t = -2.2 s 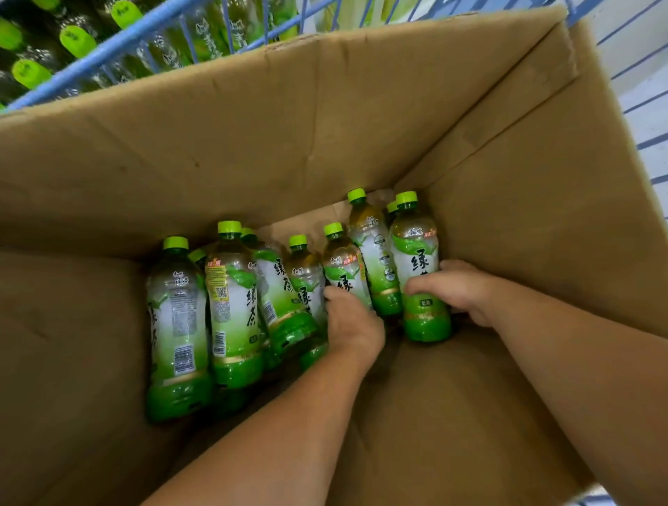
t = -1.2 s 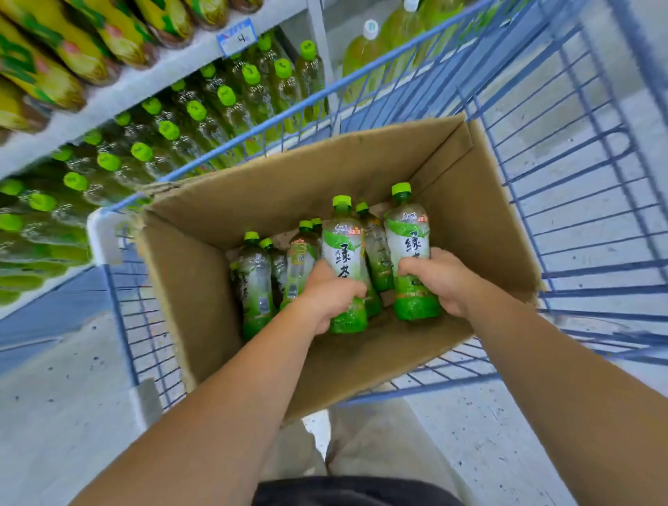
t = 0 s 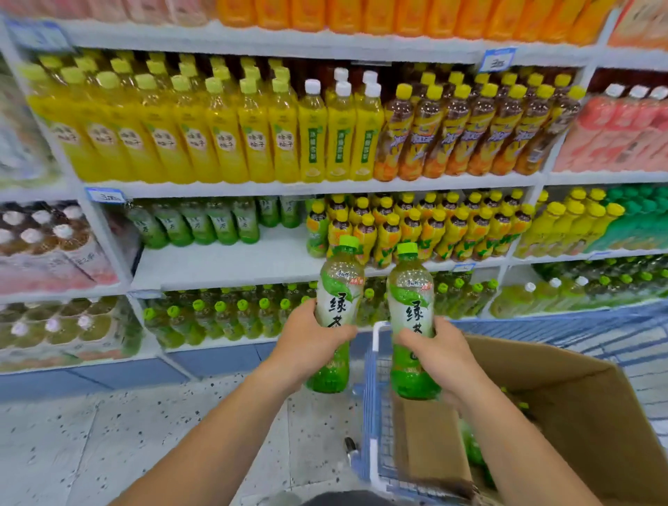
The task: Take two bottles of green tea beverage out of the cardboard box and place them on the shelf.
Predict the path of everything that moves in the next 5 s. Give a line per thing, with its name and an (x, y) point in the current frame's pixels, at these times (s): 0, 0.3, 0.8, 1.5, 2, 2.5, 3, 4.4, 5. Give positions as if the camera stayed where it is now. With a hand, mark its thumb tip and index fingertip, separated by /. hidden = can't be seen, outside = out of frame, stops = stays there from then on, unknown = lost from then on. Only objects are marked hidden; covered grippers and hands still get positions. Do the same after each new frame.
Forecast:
green tea bottle: (336, 315) (239, 285) (206, 244) (242, 239) (252, 233) (259, 233) (266, 218) stops
green tea bottle: (412, 321) (314, 284) (263, 242) (278, 239) (278, 235) (286, 234) (289, 219) stops
left hand: (355, 327)/(340, 311) (269, 298)/(257, 288) (228, 263)/(214, 250) (255, 251)/(246, 245) (267, 247)/(255, 235) (262, 261)/(254, 245) (271, 243)/(264, 253) (271, 235)/(265, 239) (264, 239)/(261, 240)
right hand: (394, 332)/(401, 323) (314, 304)/(322, 291) (261, 264)/(272, 248) (276, 257)/(284, 249) (276, 252)/(284, 238) (277, 260)/(288, 251) (281, 242)/(295, 237) (285, 232)/(301, 228) (282, 239)/(289, 242)

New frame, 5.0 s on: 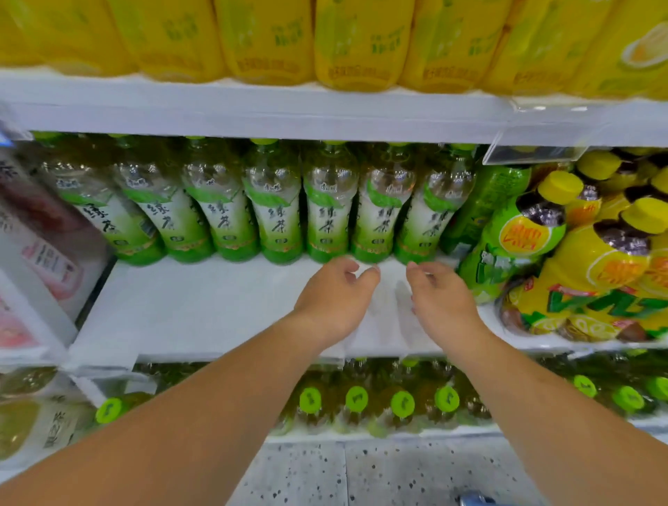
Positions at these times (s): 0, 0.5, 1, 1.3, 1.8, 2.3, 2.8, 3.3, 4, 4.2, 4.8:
left hand: (374, 262)/(357, 261) (345, 356)/(323, 338) outside unknown
right hand: (407, 262)/(410, 266) (411, 348)/(405, 335) outside unknown

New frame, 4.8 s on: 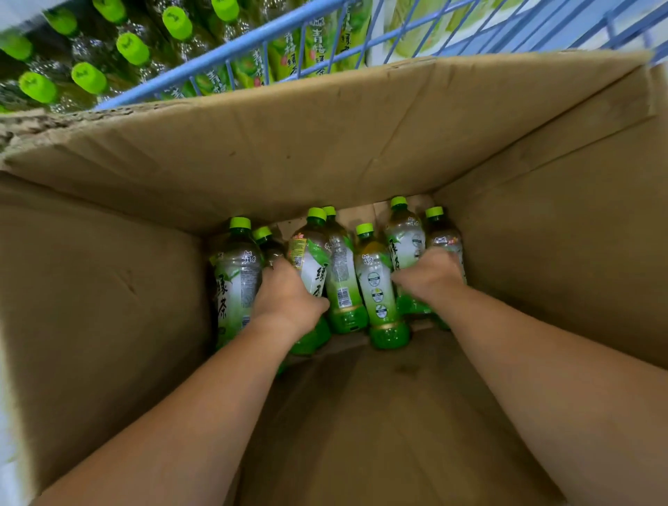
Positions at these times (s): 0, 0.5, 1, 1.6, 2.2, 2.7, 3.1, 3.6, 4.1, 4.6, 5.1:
green tea bottle: (309, 276) (308, 303) (219, 392) hidden hidden hidden hidden hidden hidden outside outside
green tea bottle: (407, 254) (413, 278) (416, 353) hidden hidden hidden hidden hidden outside outside outside
left hand: (325, 300)/(288, 267) (338, 318)/(319, 306) (277, 401)/(278, 356) unknown
right hand: (393, 278)/(421, 267) (406, 303)/(395, 289) (356, 398)/(377, 325) unknown

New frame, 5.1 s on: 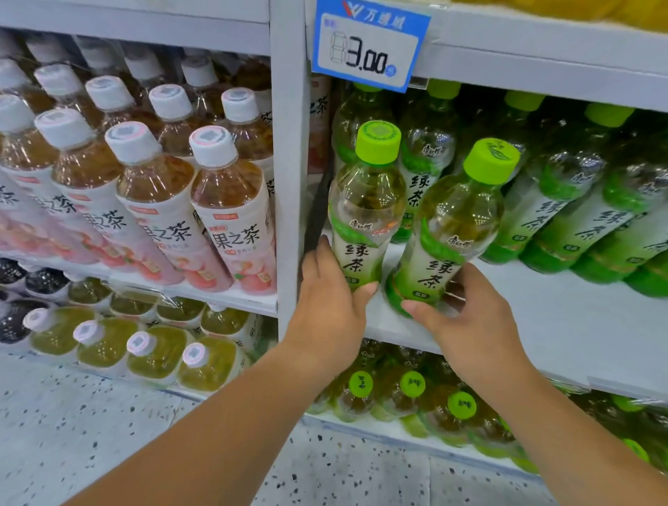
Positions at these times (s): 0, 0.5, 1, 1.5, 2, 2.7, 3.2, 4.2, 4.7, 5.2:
green tea bottle: (362, 211) (348, 182) (350, 182) (350, 181) (350, 185) (342, 203) stops
green tea bottle: (447, 232) (422, 198) (421, 193) (422, 194) (417, 199) (403, 208) stops
left hand: (372, 281)/(333, 234) (354, 262)/(314, 216) (349, 269)/(315, 223) (350, 269)/(325, 233) (345, 264)/(331, 254) (336, 392)/(307, 355) unknown
right hand: (400, 301)/(428, 269) (388, 266)/(406, 237) (390, 263)/(404, 238) (387, 265)/(402, 237) (394, 264)/(410, 238) (435, 385)/(444, 356) outside unknown

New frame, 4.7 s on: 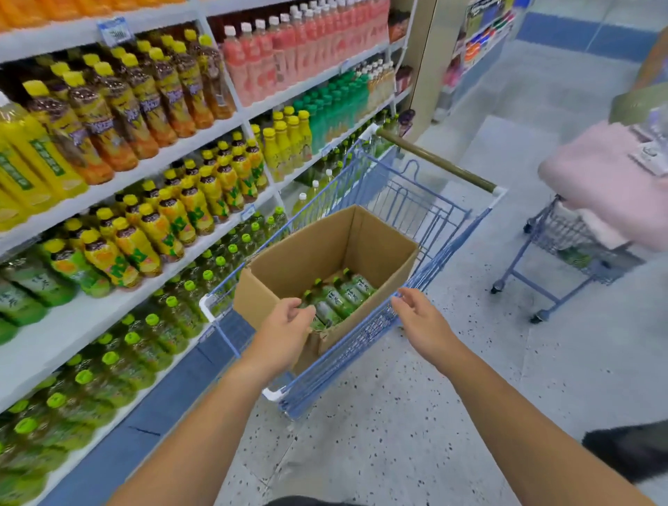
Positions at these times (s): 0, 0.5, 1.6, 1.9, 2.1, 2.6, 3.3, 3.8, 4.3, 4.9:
green tea bottle: (334, 298) (334, 298) (334, 297) (334, 300) (334, 302) (334, 302) (332, 283) (328, 262) (315, 255) (233, 315)
green tea bottle: (361, 286) (361, 286) (364, 284) (364, 285) (364, 286) (362, 287) (366, 264) (364, 241) (363, 222) (287, 253)
left hand: (311, 299)/(302, 294) (327, 256)/(320, 264) (344, 296)/(333, 301) (343, 300)/(323, 304) (346, 302)/(322, 306) (346, 299)/(323, 306) (346, 284)/(332, 287) (345, 263)/(328, 266) (337, 256)/(315, 246) (270, 302)/(235, 311)
right hand: (394, 294)/(395, 286) (396, 251)/(397, 248) (367, 289)/(371, 292) (362, 292)/(368, 289) (363, 295)/(368, 289) (358, 295)/(365, 286) (363, 271)/(364, 274) (361, 251)/(363, 252) (359, 233)/(358, 232) (287, 266)/(285, 260)

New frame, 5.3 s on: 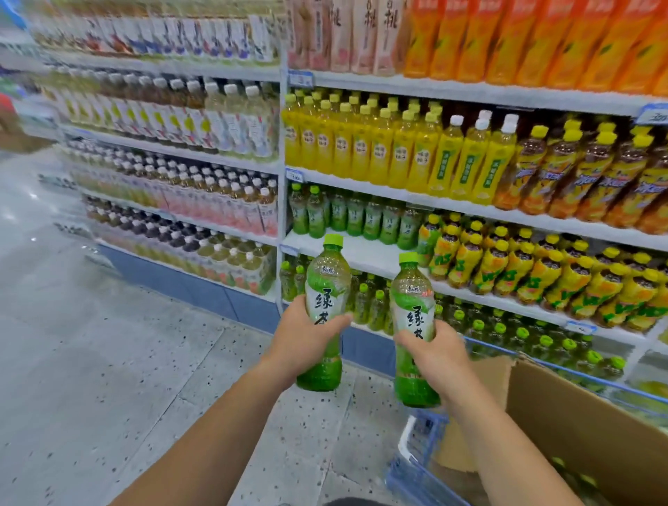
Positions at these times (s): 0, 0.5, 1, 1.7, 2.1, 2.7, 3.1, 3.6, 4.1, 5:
green tea bottle: (326, 313) (272, 257) (296, 220) (326, 219) (329, 217) (334, 216) (334, 212) (334, 211) (335, 211) (324, 206)
green tea bottle: (413, 330) (317, 250) (330, 218) (340, 221) (342, 220) (345, 219) (346, 214) (345, 212) (347, 214) (339, 210)
left hand: (353, 314)/(332, 304) (293, 264)/(286, 257) (309, 233)/(302, 230) (333, 229)/(328, 222) (335, 229)/(331, 218) (330, 240)/(322, 236) (334, 233)/(326, 239) (334, 232)/(326, 239) (333, 234)/(326, 238) (316, 246)/(319, 249)
right hand: (398, 333)/(409, 328) (318, 267)/(331, 264) (334, 239)/(341, 237) (340, 232)/(348, 232) (339, 233)/(352, 225) (342, 244)/(350, 235) (343, 241)/(350, 231) (343, 237)/(351, 228) (344, 237)/(351, 229) (335, 259)/(345, 264)

